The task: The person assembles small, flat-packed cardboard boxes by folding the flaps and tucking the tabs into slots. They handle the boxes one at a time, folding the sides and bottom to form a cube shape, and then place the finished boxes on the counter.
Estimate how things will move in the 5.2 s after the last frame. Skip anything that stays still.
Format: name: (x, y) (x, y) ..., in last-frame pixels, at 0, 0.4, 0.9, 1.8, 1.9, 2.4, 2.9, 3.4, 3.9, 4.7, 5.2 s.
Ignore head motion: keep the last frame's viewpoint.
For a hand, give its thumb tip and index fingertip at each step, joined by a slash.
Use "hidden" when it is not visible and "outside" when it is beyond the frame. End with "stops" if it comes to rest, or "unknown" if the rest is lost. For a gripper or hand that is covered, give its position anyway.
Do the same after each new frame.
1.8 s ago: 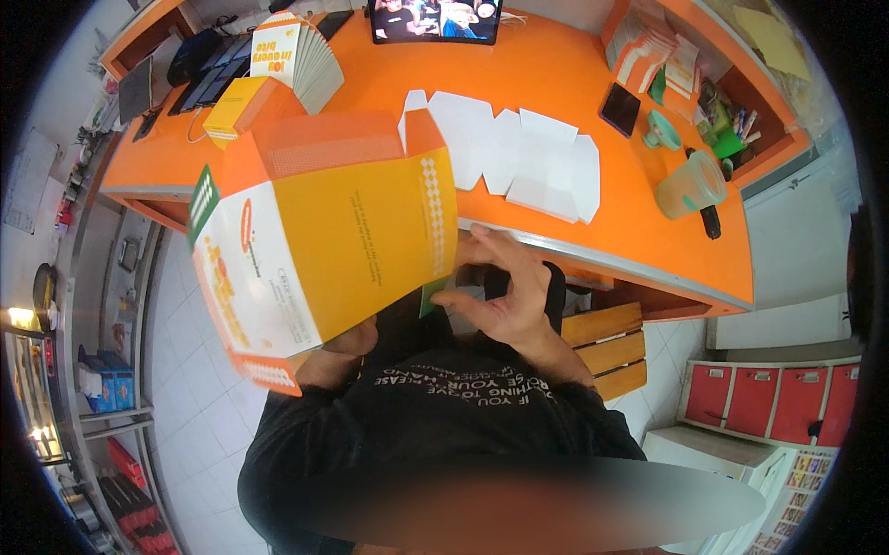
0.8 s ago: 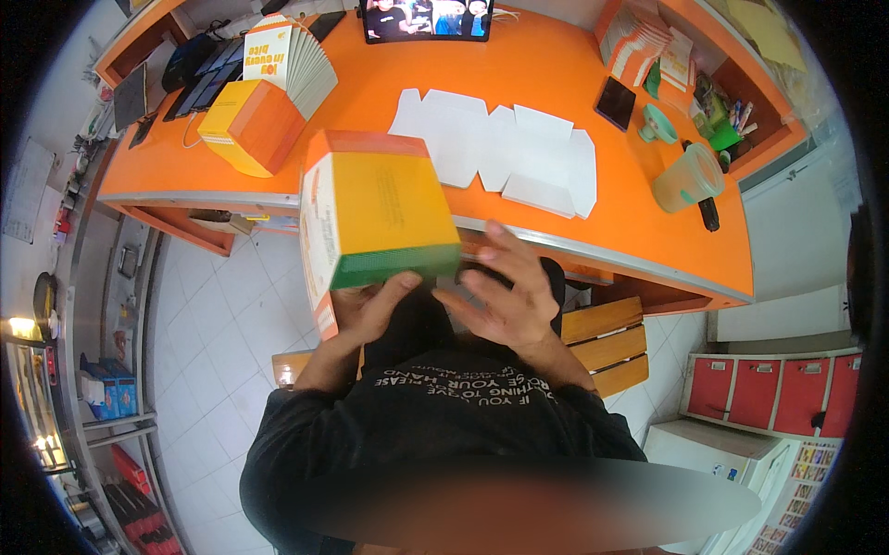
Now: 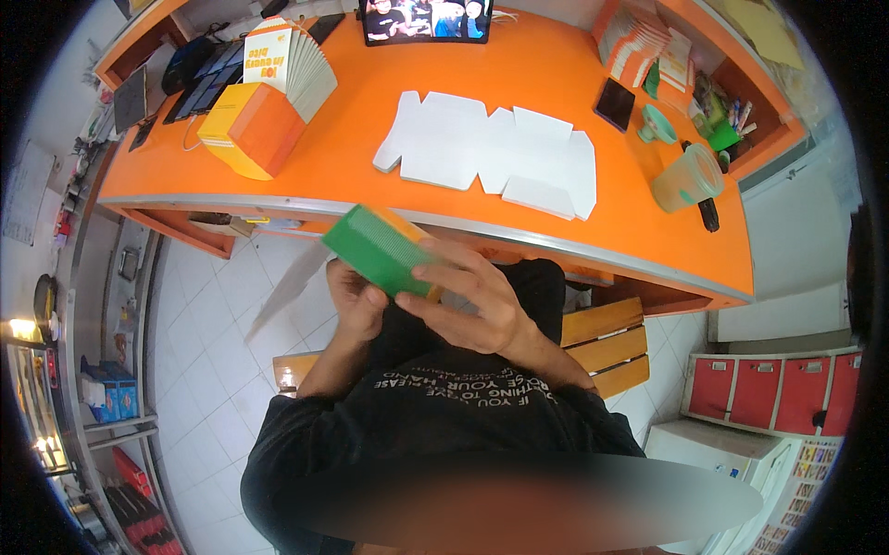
yellow, orange and white cardboard food box: (378, 253) (385, 251) (386, 257) (402, 249) (429, 242) (395, 276) (365, 250) (367, 254) (361, 230) (466, 195) (382, 217)
left hand: (390, 280)/(388, 245) (319, 272)/(363, 242) (410, 270)/(399, 268) (440, 329)/(444, 310) (434, 327)/(439, 312) (395, 304)/(384, 281) (398, 308)/(388, 281) (413, 296)/(396, 247) (394, 269)/(386, 237) (377, 275)/(386, 229) (356, 267)/(361, 215)
right hand: (418, 311)/(413, 291) (451, 284)/(458, 275) (439, 302)/(457, 301) (437, 315)/(457, 288) (440, 323)/(456, 270) (408, 352)/(423, 305) (437, 316)/(452, 292) (430, 301)/(441, 290) (410, 292)/(400, 266) (473, 278)/(494, 261) (451, 296)/(460, 259)

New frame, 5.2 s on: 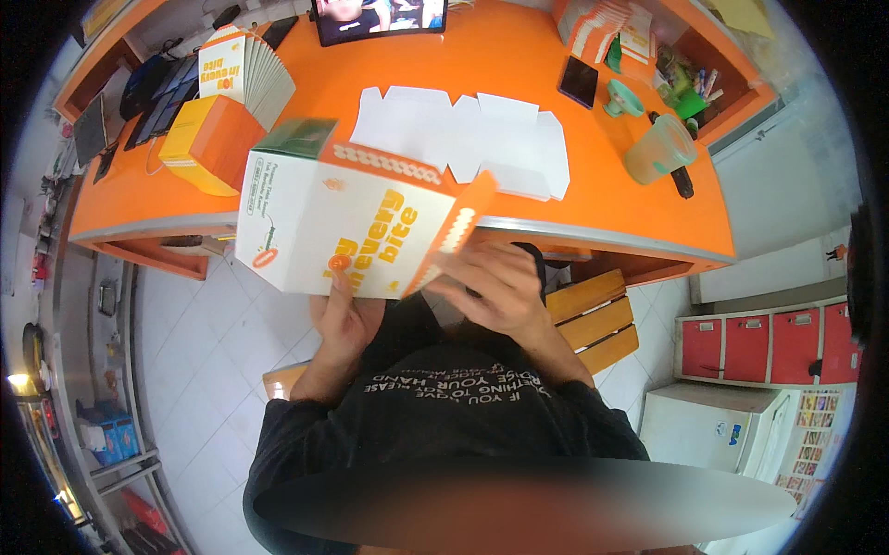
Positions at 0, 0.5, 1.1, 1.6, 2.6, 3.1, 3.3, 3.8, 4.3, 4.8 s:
yellow, orange and white cardboard food box: (354, 222) (407, 262) (377, 304) (359, 257) (393, 296) (379, 291) (382, 290) (353, 275) (360, 292) (355, 293)
left hand: (335, 277)/(333, 222) (429, 319)/(419, 274) (451, 309)/(444, 286) (398, 295)/(390, 242) (419, 325)/(412, 305) (388, 317)/(392, 290) (385, 312)/(388, 285) (352, 294)/(339, 281) (406, 302)/(394, 284) (412, 311)/(401, 290)
right hand: (435, 293)/(440, 255) (480, 296)/(499, 281) (476, 318)/(482, 304) (441, 304)/(443, 287) (465, 293)/(474, 289) (443, 270)/(448, 258) (436, 261)/(442, 252) (411, 337)/(408, 325) (406, 312)/(426, 307) (406, 314)/(417, 310)

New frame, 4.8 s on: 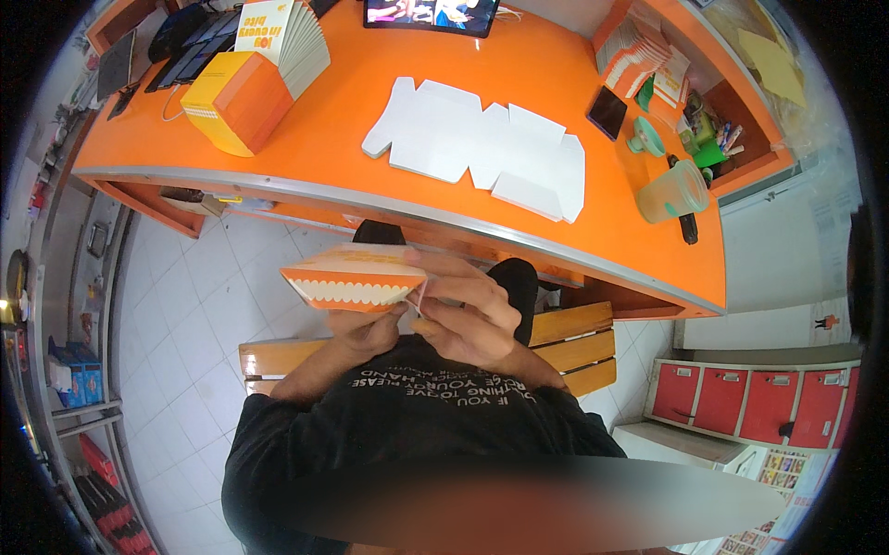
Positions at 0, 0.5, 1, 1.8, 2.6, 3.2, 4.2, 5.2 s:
yellow, orange and white cardboard food box: (356, 277) (360, 273) (394, 312) (444, 251) (267, 275) (245, 97) stops
yellow, orange and white cardboard food box: (476, 143) (476, 143) (476, 143) (476, 143) (476, 143) (476, 143) (481, 145) (342, 288)
left hand: (407, 306)/(401, 282) (410, 343)/(405, 292) (340, 343)/(363, 319) (368, 276)/(369, 242) (321, 224)/(212, 160) (253, 86)/(242, 42) (530, 282)/(531, 213) (356, 304)/(358, 278)
right hand: (405, 308)/(418, 305) (408, 300)/(410, 291) (426, 304)/(425, 279) (432, 288)/(433, 253) (402, 359)/(378, 329) (442, 330)/(433, 300) (557, 174)/(558, 180) (409, 313)/(398, 304)

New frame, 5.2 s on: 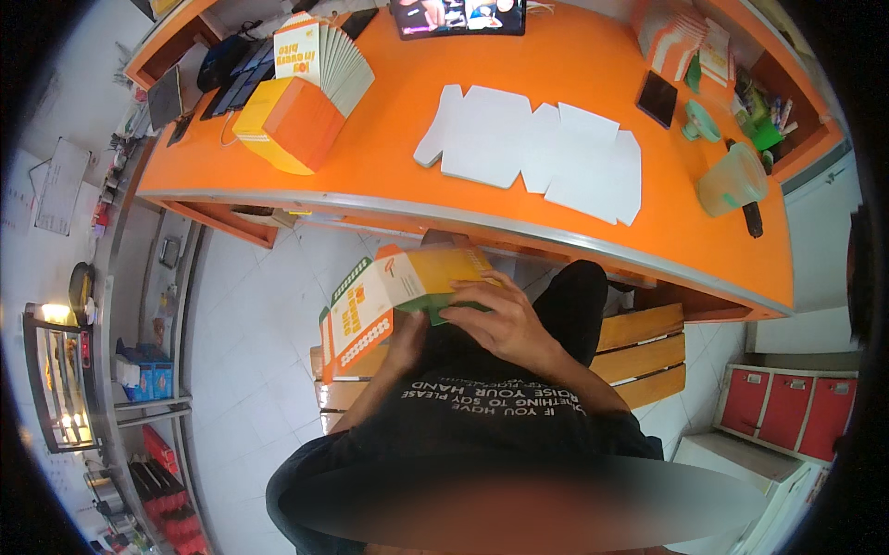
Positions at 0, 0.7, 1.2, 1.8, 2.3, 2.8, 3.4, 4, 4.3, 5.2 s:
yellow, orange and white cardboard food box: (403, 294) (400, 280) (380, 312) (379, 273) (373, 292) (391, 256) (376, 270) (357, 292) (395, 277) (392, 274)
left hand: (417, 309)/(420, 283) (389, 313)/(382, 283) (414, 315)/(395, 283) (444, 309)/(433, 276) (416, 310)/(412, 289) (393, 320)/(361, 282) (406, 336)/(379, 288) (414, 313)/(387, 275) (367, 287)/(388, 265) (426, 286)/(422, 274)
right hand: (466, 317)/(454, 309) (452, 332)/(439, 323) (445, 329)/(444, 322) (440, 320)/(431, 303) (445, 320)/(438, 297) (461, 301)/(467, 266) (438, 332)/(430, 320) (418, 326)/(413, 307) (418, 322)/(400, 292) (454, 291)/(458, 281)

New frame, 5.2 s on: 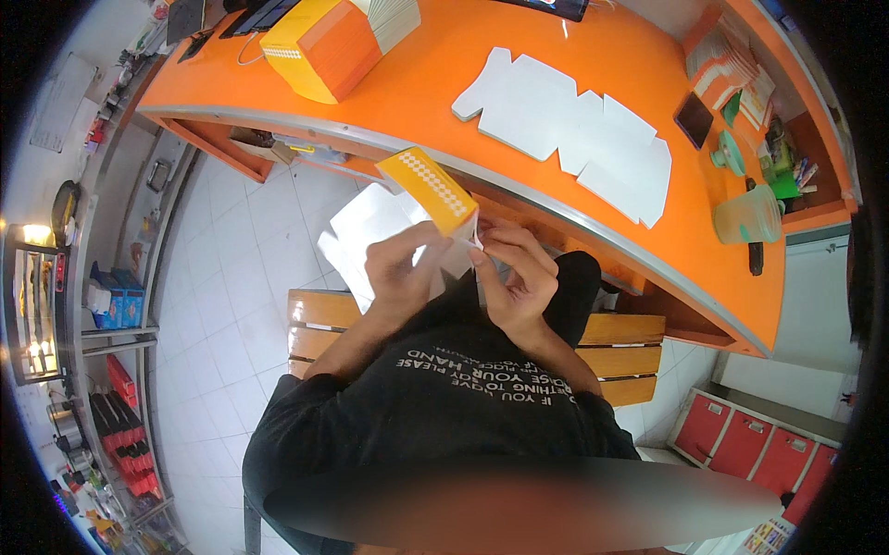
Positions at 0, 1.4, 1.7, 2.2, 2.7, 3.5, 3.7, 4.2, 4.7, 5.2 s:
yellow, orange and white cardboard food box: (410, 222) (478, 303) (413, 232) (366, 239) (343, 237) (377, 228) (391, 233) (415, 229) (437, 245) (397, 248)
left hand: (439, 242)/(438, 229) (475, 311)/(477, 307) (425, 273)/(430, 272) (392, 269)/(400, 259) (383, 266)/(376, 245) (391, 253)/(399, 234) (402, 253)/(415, 238) (398, 238)/(420, 228) (382, 249)/(404, 245) (382, 245)/(389, 235)
right hand: (472, 253)/(479, 243) (474, 321)/(477, 288) (436, 313)/(444, 239) (420, 267)/(415, 240) (383, 256)/(378, 244) (401, 253)/(395, 243) (416, 261)/(411, 250) (452, 255)/(457, 228) (445, 249)/(446, 246) (424, 289)/(423, 250)

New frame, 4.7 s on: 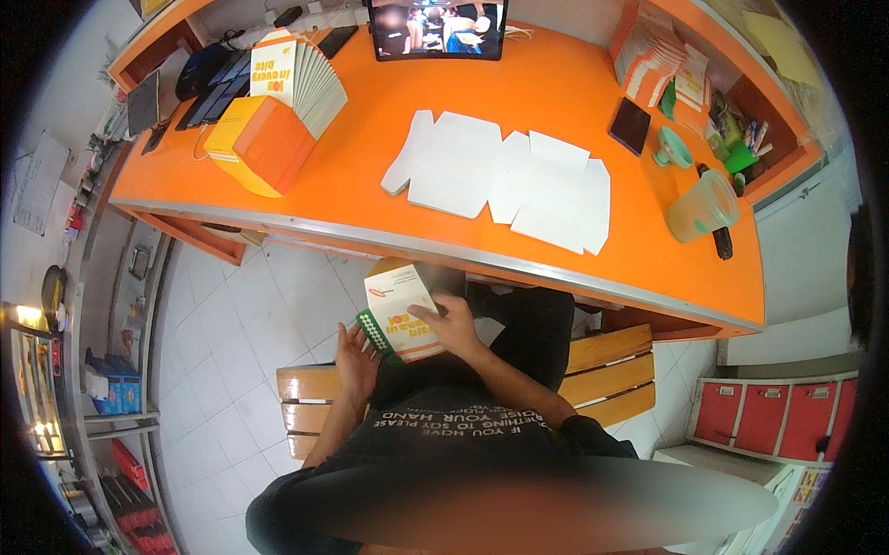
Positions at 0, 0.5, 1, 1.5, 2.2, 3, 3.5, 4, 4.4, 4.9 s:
yellow, orange and white cardboard food box: (401, 311) (364, 320) (374, 327) (394, 289) (391, 328) (388, 324) (391, 309) (393, 308) (390, 317) (430, 308)
left hand: (351, 322)/(373, 315) (351, 319)/(357, 307) (396, 318)/(406, 312) (425, 327)/(431, 314) (428, 331)/(428, 318) (428, 330)/(430, 314) (425, 331)/(424, 309) (415, 328)/(422, 304) (416, 327)/(419, 312) (385, 298)/(402, 292)
right hand: (409, 314)/(411, 311) (396, 355)/(389, 318) (430, 324)/(428, 308) (436, 324)/(437, 315) (435, 331)/(440, 323) (438, 332)/(441, 323) (434, 333)/(436, 321) (439, 332)/(439, 320) (440, 338)/(437, 327) (458, 324)/(459, 311)

